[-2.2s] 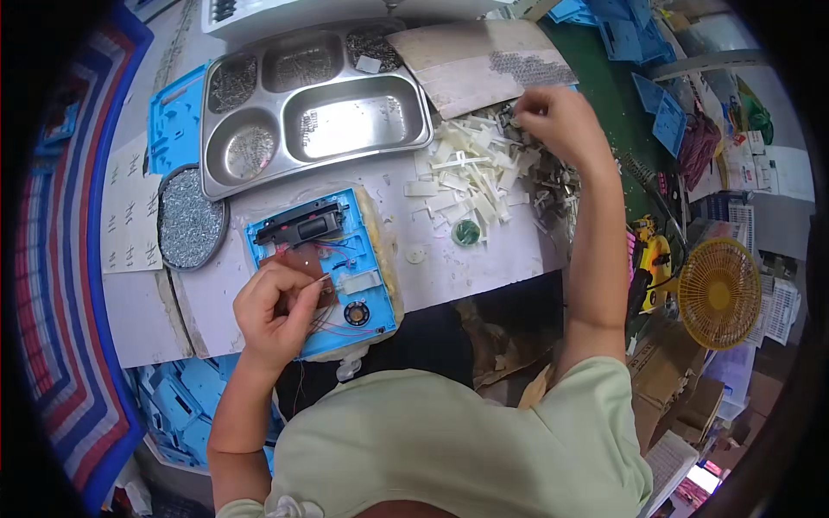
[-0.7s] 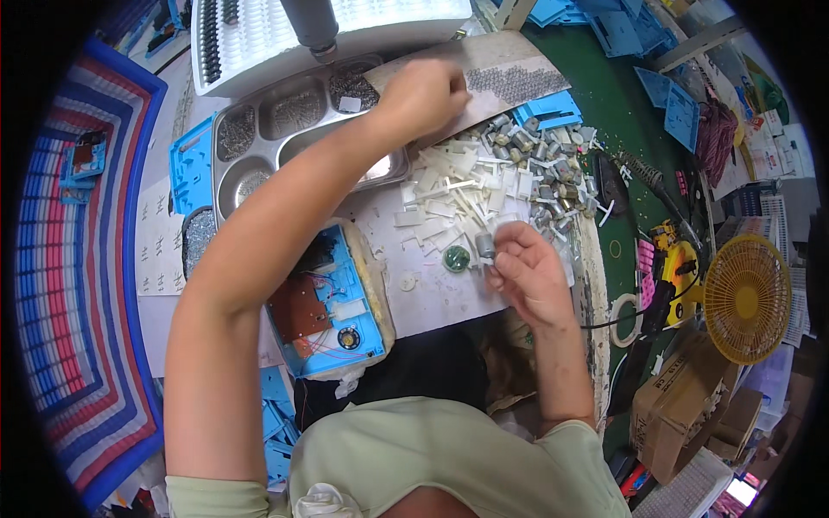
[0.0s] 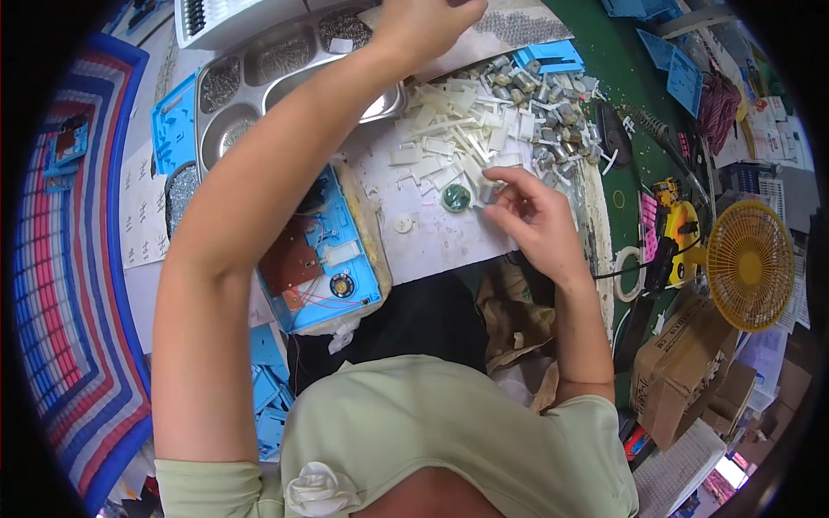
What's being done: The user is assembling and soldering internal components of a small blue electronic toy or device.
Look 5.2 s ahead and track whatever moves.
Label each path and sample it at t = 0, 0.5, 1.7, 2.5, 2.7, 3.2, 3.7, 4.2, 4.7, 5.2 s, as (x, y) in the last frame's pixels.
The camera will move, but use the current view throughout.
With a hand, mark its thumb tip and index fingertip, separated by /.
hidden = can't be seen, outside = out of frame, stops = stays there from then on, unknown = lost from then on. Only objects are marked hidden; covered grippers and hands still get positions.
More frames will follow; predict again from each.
small silver motor: (490, 193) (464, 189) (363, 289) (418, 211) (385, 197) (406, 186) (391, 181) (344, 218) (326, 222) hidden
left hand: (478, 2)/outside (341, 282)/(343, 264) (345, 294)/(334, 283) (328, 236)/(329, 216) (307, 268)/(306, 253) (347, 253)/(333, 190) (334, 249)/(331, 229) (303, 262)/(297, 257) (306, 272)/(298, 263) (289, 282)/(267, 252)
right hand: (492, 209)/(487, 176) (476, 197)/(460, 173) (371, 297)/(357, 281) (415, 226)/(420, 200) (387, 211)/(388, 182) (406, 204)/(408, 175) (392, 197)/(393, 170) (347, 228)/(346, 204) (339, 218)/(327, 198) (317, 228)/(301, 219)

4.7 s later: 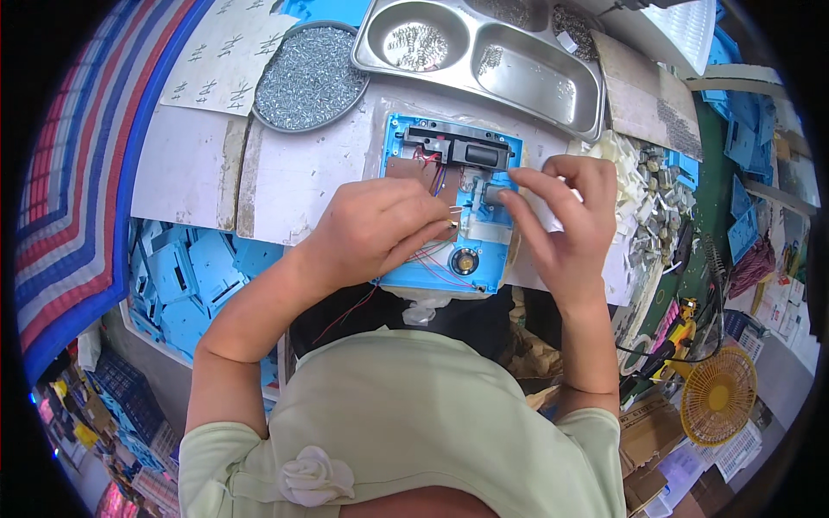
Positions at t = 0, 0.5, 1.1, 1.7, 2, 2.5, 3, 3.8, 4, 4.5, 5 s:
black soldering iron: (719, 285) (719, 285) (719, 285) (719, 285) (719, 285) (719, 285) (719, 285) (717, 325) (707, 328) (597, 287) (588, 284)
thin yellow wire pair: hidden (481, 202) (479, 172) (467, 173) (476, 173) (501, 177) (501, 179) (492, 195) stops
red and blue wire pair: hidden hidden hidden hidden (403, 156) hidden hidden (381, 160) stops
left hand: (437, 228)/(443, 217) (420, 230)/(435, 190) (456, 188)/(467, 170) (433, 179)/(431, 169) (397, 153)/(399, 135) (478, 181)/(487, 170) (489, 184)/(492, 179) (474, 201)/(476, 190) stops
right hand: (508, 200)/(518, 177) (470, 192)/(471, 175) (481, 190)/(489, 179) (487, 188)/(495, 180) (496, 193)/(504, 187) (501, 190)/(514, 181) (509, 187)/(521, 179) (725, 328)/(723, 324) (708, 361)/(708, 337) (552, 291)/(574, 271) (546, 288)/(567, 267)

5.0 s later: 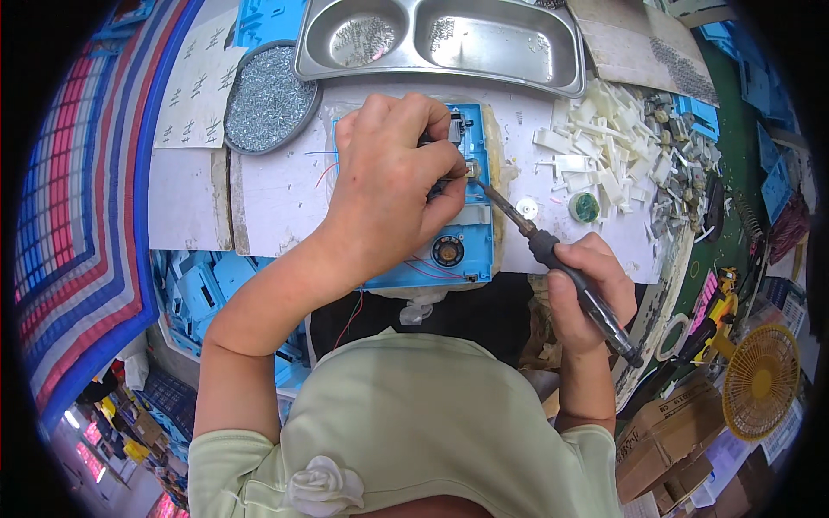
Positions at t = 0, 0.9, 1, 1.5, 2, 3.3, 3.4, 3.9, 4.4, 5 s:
black soldering iron: (561, 268) (572, 273) (574, 272) (583, 257) (569, 247) (592, 243) (594, 239) (520, 180) (417, 110) (493, 172)
thin yellow wire pair: (465, 175) (464, 173) (466, 173) hidden hidden (414, 161) (414, 161) hidden hidden hidden
red and blue wire pair: (325, 164) (325, 164) (325, 164) (325, 164) (325, 164) (354, 159) (356, 159) (394, 166) (403, 149) (386, 169)
left hand: (446, 186)/(448, 174) (447, 182)/(447, 173) (447, 182)/(447, 173) (449, 171)/(449, 161) (446, 169)/(449, 161) (403, 162)/(401, 120) (358, 174)/(347, 131) (417, 165)/(410, 155) (418, 167)/(411, 154) (408, 173)/(399, 167)
right hand: (541, 272)/(561, 245) (550, 270)/(572, 245) (551, 266)/(573, 243) (556, 256)/(580, 229) (542, 251)/(565, 223) (570, 241)/(593, 213) (578, 240)/(598, 213) (521, 217)/(549, 152) (429, 150)/(439, 68) (521, 190)/(554, 145)

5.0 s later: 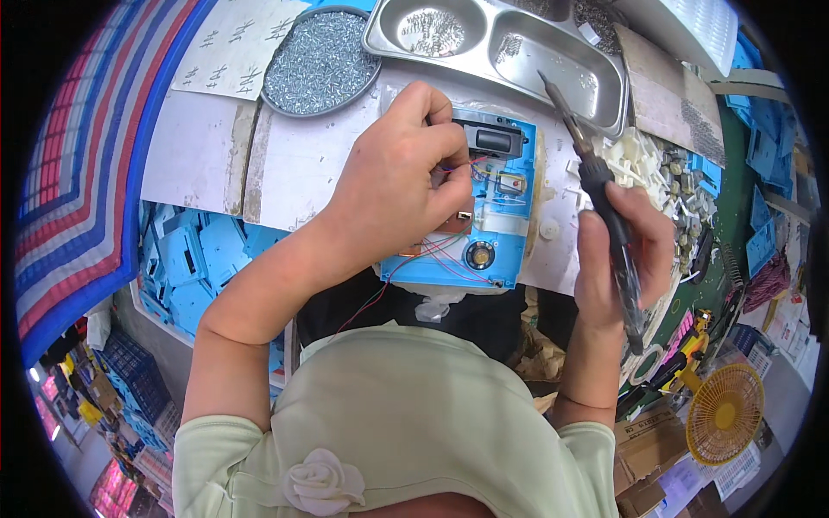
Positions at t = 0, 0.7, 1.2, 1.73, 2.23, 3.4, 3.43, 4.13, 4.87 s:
black soldering iron: (604, 205) (557, 259) (563, 256) (554, 249) (557, 246) (623, 257) (625, 247) (598, 230) (581, 300)
red and blue wire pair: (453, 166) (468, 157) (472, 157) (468, 157) (469, 157) hidden hidden hidden (448, 160)
left hand: (459, 174)/(453, 165) (453, 167)/(444, 161) (454, 166)/(443, 162) (452, 163)/(443, 159) (456, 163)/(445, 159) (487, 209)/(499, 197) (486, 209)/(496, 197) (478, 221)/(485, 215) (467, 233)/(474, 227)
right hand: (568, 214)/(609, 184) (535, 255)/(555, 241) (544, 256)/(556, 247) (537, 246)/(550, 230) (535, 247)/(553, 226) (589, 267)/(629, 240) (577, 261)/(619, 227) (560, 244)/(597, 212) (560, 305)/(571, 285)

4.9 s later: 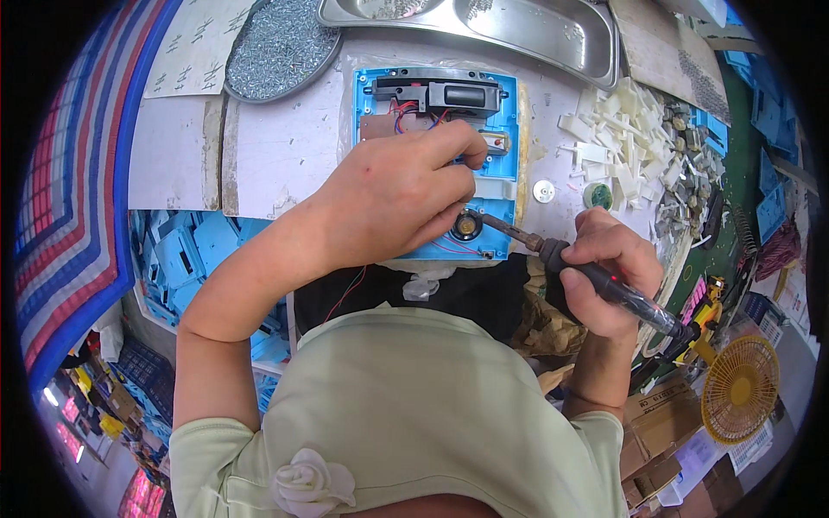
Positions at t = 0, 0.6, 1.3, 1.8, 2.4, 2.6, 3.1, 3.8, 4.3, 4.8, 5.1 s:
black soldering iron: (583, 268) (580, 263) (602, 265) (601, 267) (597, 271) (601, 268) (606, 266) (587, 273) (582, 275) (594, 280) (620, 279)
left hand: (450, 201)/(455, 194) (451, 201)/(454, 194) (452, 211)/(460, 202) (442, 209)/(446, 198) (440, 207)/(451, 196) (450, 187)/(465, 178) (447, 188)/(463, 178) (448, 208)/(465, 199) (448, 209)/(464, 199) (449, 208)/(464, 200) (449, 231)/(476, 221)
right hand: (559, 275)/(570, 252) (558, 266)/(569, 245) (592, 271)/(606, 246) (591, 277)/(604, 249) (583, 283)/(597, 254) (589, 278)/(604, 249) (597, 272)/(610, 245) (569, 282)/(582, 256) (553, 277)/(570, 255) (575, 282)/(595, 262) (606, 279)/(623, 259)

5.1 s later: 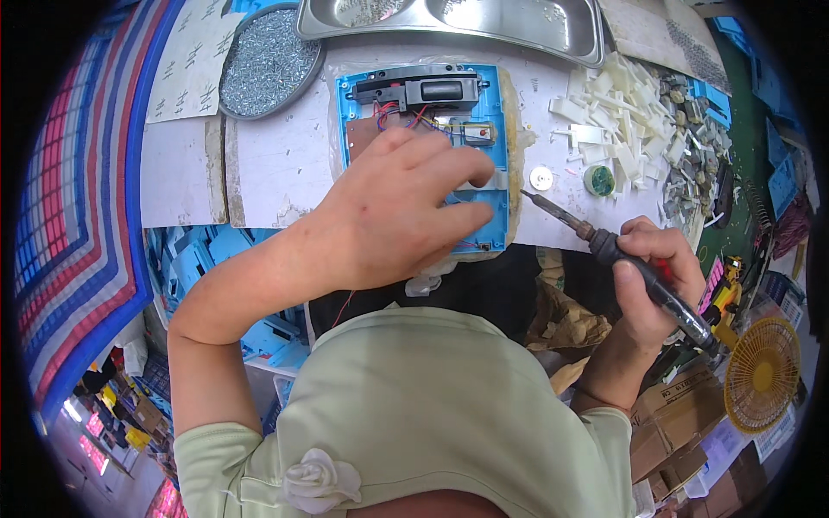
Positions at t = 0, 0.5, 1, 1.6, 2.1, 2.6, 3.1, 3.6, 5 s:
black soldering iron: (623, 263) (646, 262) (751, 328) (761, 296) (773, 234) (773, 234) (773, 234) (773, 234) hidden
left hand: (446, 226)/(470, 214) (441, 233)/(461, 202) (416, 232)/(419, 191) (386, 203)/(393, 167) (441, 178)/(446, 149) (457, 176)/(468, 140) (457, 180)/(472, 140) (446, 176)/(454, 137) (449, 194)/(467, 133)
right hand: (610, 265)/(627, 241) (637, 264)/(651, 243) (761, 335)/(760, 333) (721, 242)/(723, 220) (493, 133)/(519, 139) (504, 133)/(519, 129) (508, 131)/(514, 135) (490, 137)/(516, 145) unknown

